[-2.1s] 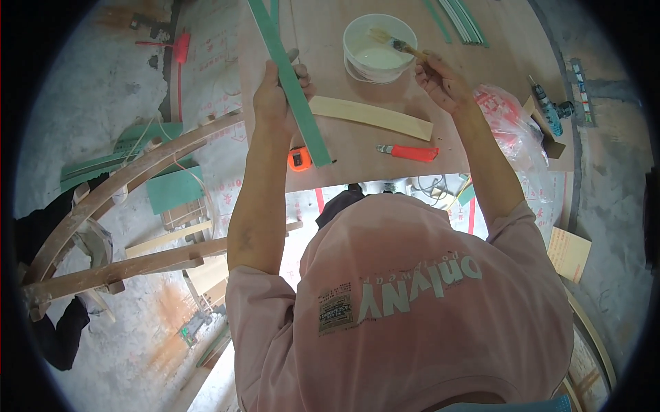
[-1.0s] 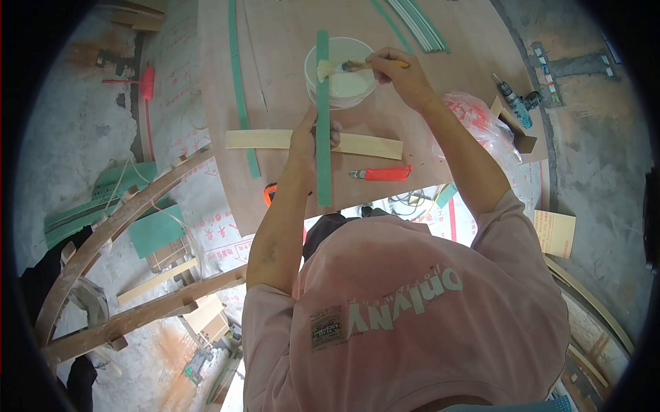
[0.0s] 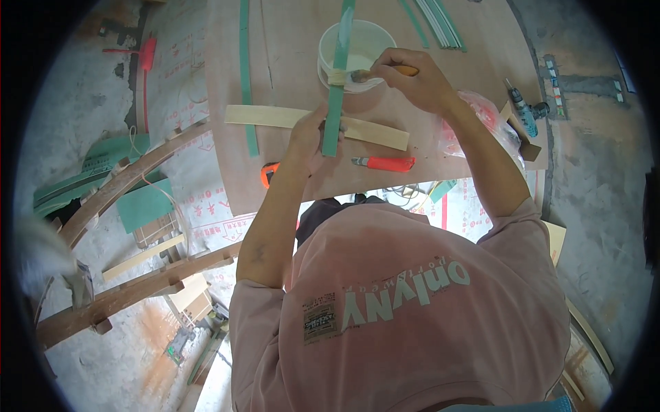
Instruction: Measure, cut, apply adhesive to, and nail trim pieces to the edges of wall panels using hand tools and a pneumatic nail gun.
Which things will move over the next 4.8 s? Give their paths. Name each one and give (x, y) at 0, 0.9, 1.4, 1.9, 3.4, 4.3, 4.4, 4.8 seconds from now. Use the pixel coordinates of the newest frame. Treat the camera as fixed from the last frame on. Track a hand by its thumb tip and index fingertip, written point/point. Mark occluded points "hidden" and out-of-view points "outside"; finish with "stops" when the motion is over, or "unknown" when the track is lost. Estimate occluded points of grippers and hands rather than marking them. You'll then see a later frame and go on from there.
green drywall trim strip: (340, 64) (338, 71) (343, 67) (345, 70) (322, 90) (332, 77) stops
glue brush with yellow handle: (371, 74) (377, 69) (386, 69) (387, 55) (387, 51) (400, 78) (384, 95) (375, 88)
left hand: (323, 106)/(341, 116) (321, 146)/(324, 132) (325, 150)/(326, 134) (321, 140)/(333, 141) (288, 166)/(305, 160) (309, 143)/(322, 136) stops
right hand: (381, 71)/(379, 73) (385, 65)/(383, 68) (401, 80)/(396, 78) (395, 62)/(392, 63) (398, 43)/(403, 51) (436, 76)/(432, 79) (415, 90)/(409, 90) (388, 92)/(384, 95)

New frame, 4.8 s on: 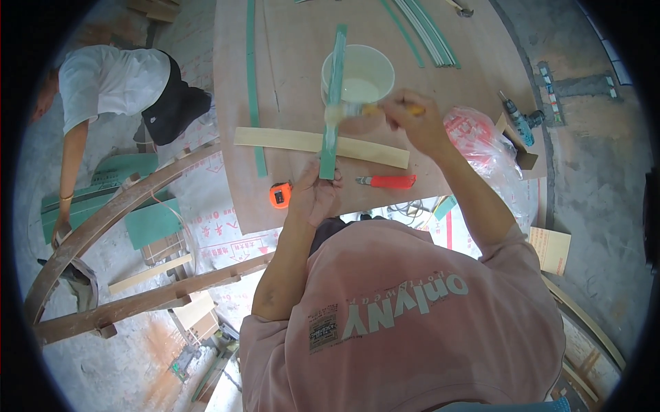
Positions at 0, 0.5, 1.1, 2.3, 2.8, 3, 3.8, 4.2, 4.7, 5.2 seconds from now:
green drywall trim strip: (334, 99) (335, 99) (331, 100) (322, 111) (325, 110) (323, 109) (330, 91) (331, 90) stops
glue brush with yellow handle: (371, 109) (369, 93) (372, 58) (363, 50) (375, 7) (386, 26) (397, 76) (392, 82) (389, 84) (369, 152)
left hand: (314, 161)/(329, 155) (315, 159)/(329, 154) (309, 163)/(324, 160) (294, 180)/(305, 175) (299, 182)/(311, 173) (297, 178)/(312, 172) (310, 154)/(324, 146) (313, 151)/(326, 143) stops
right hand: (384, 112)/(380, 115) (381, 96)/(379, 99) (378, 54)/(377, 60) (379, 56)/(371, 53) (384, 6)/(381, 10) (393, 24)/(393, 31) (421, 72)/(416, 83) (411, 93)/(404, 88) (421, 80)/(415, 90) (393, 147)/(391, 152)

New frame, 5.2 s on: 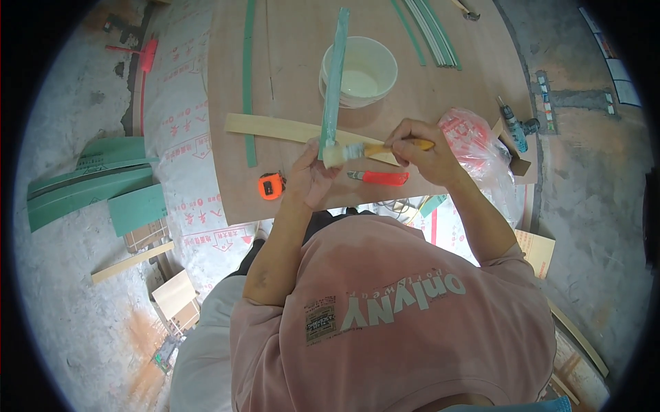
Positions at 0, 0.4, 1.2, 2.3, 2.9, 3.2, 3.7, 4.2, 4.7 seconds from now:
green drywall trim strip: (334, 82) (333, 82) (331, 82) (327, 106) (325, 107) (323, 109) (348, 116) (235, 229) (173, 244)
glue brush with yellow handle: (371, 149) (369, 124) (363, 172) (371, 34) (381, 12) (361, 69) (367, 80) stops
orange tape measure: (270, 186) (270, 186) (270, 186) (270, 186) (270, 186) (270, 186) (270, 186) (270, 186) (294, 201)
left hand: (311, 140)/(322, 136) (309, 139)/(324, 136) (307, 136)/(322, 136) (305, 174)/(321, 172) (299, 178)/(314, 174) (298, 177)/(316, 171) (350, 181)/(365, 159) (303, 235)/(286, 218) (228, 242)/(216, 235)
right hand: (393, 145)/(390, 150) (396, 123)/(393, 125) (388, 169)/(386, 167) (383, 29)/(383, 35) (396, 11)/(391, 16) (361, 68)/(366, 69) (373, 157)/(374, 145) (293, 199)/(284, 178) (292, 211)/(290, 192)

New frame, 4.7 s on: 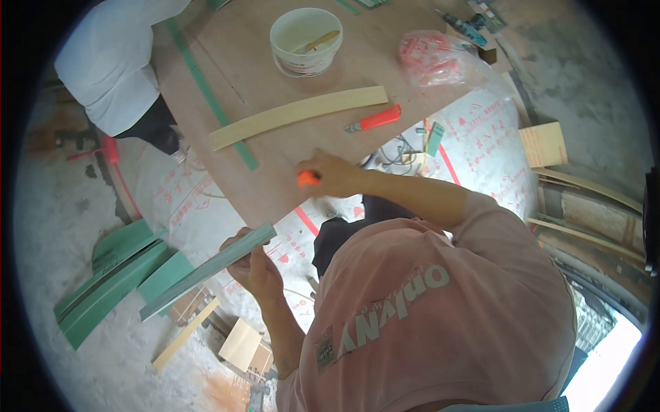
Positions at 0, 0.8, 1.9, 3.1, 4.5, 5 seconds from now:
green drywall trim strip: (206, 270) (238, 198) (554, 64) (528, 5) hidden hidden
orange tape measure: (308, 178) (411, 140) (465, 244) hidden outside hidden
red utility knife: (375, 119) (390, 153) (464, 231) hidden outside hidden
left hand: (262, 242)/(246, 241) (312, 185)/(293, 179) (551, 116)/(551, 99) (555, 42)/(551, 36) unknown
right hand: (311, 191)/(301, 176) (402, 154)/(403, 147) (459, 230)/(456, 235) (540, 118)/(540, 122) outside unknown

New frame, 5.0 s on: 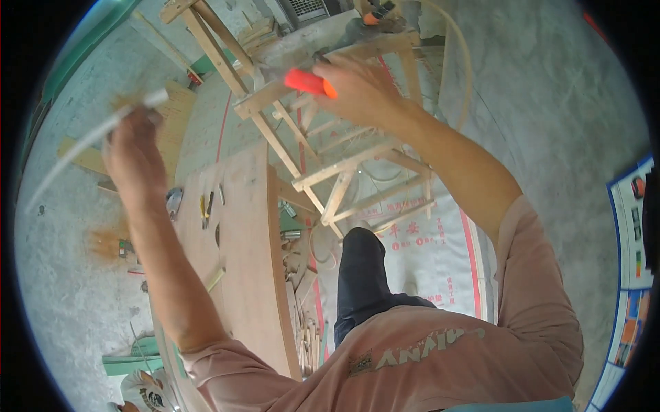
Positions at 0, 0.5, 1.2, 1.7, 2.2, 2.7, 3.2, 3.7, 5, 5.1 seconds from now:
green drywall trim strip: (88, 139) hidden outside outside (174, 7) (185, 1) (175, 6) hidden hidden hidden
orange tape measure: (330, 90) (319, 65) (310, 44) (310, 44) (310, 44) (310, 44) hidden hidden hidden hidden
pneumatic nail gun: (353, 33) (353, 33) (380, 28) outside outside outside outside outside hidden hidden
left hand: (128, 115)/(137, 108) outside outside outside outside outside outside unknown
right hand: (323, 96)/(322, 79) (307, 86)/(305, 82) (353, 83)/(357, 87) (426, 78)/(416, 80) outside outside outside outside unknown

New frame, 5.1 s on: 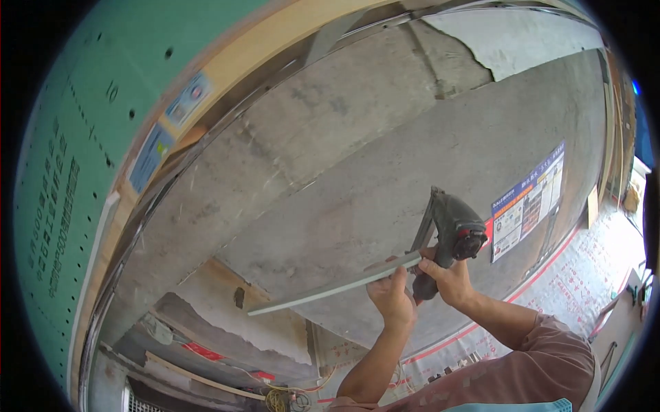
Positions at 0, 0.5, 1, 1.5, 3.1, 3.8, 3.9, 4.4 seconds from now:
green drywall trim strip: (338, 287) (381, 222) (304, 90) (295, 39) (262, 48) outside outside outside
pneumatic nail gun: (447, 237) (510, 171) (497, 51) (479, 21) (481, 7) (556, 65) (577, 90) (493, 91)
left hand: (401, 267)/(385, 259) (393, 233)/(389, 209) (216, 155)/(239, 133) (198, 100)/(218, 88) (300, 13)/outside (270, 29)/outside (271, 29)/outside (253, 35)/outside
right hand: (419, 263)/(422, 254) (474, 180)/(474, 177) (463, 26)/(454, 40) outside/(438, 13) outside (517, 48)/(511, 61) (548, 86)/(536, 99) (512, 100)/(506, 64)

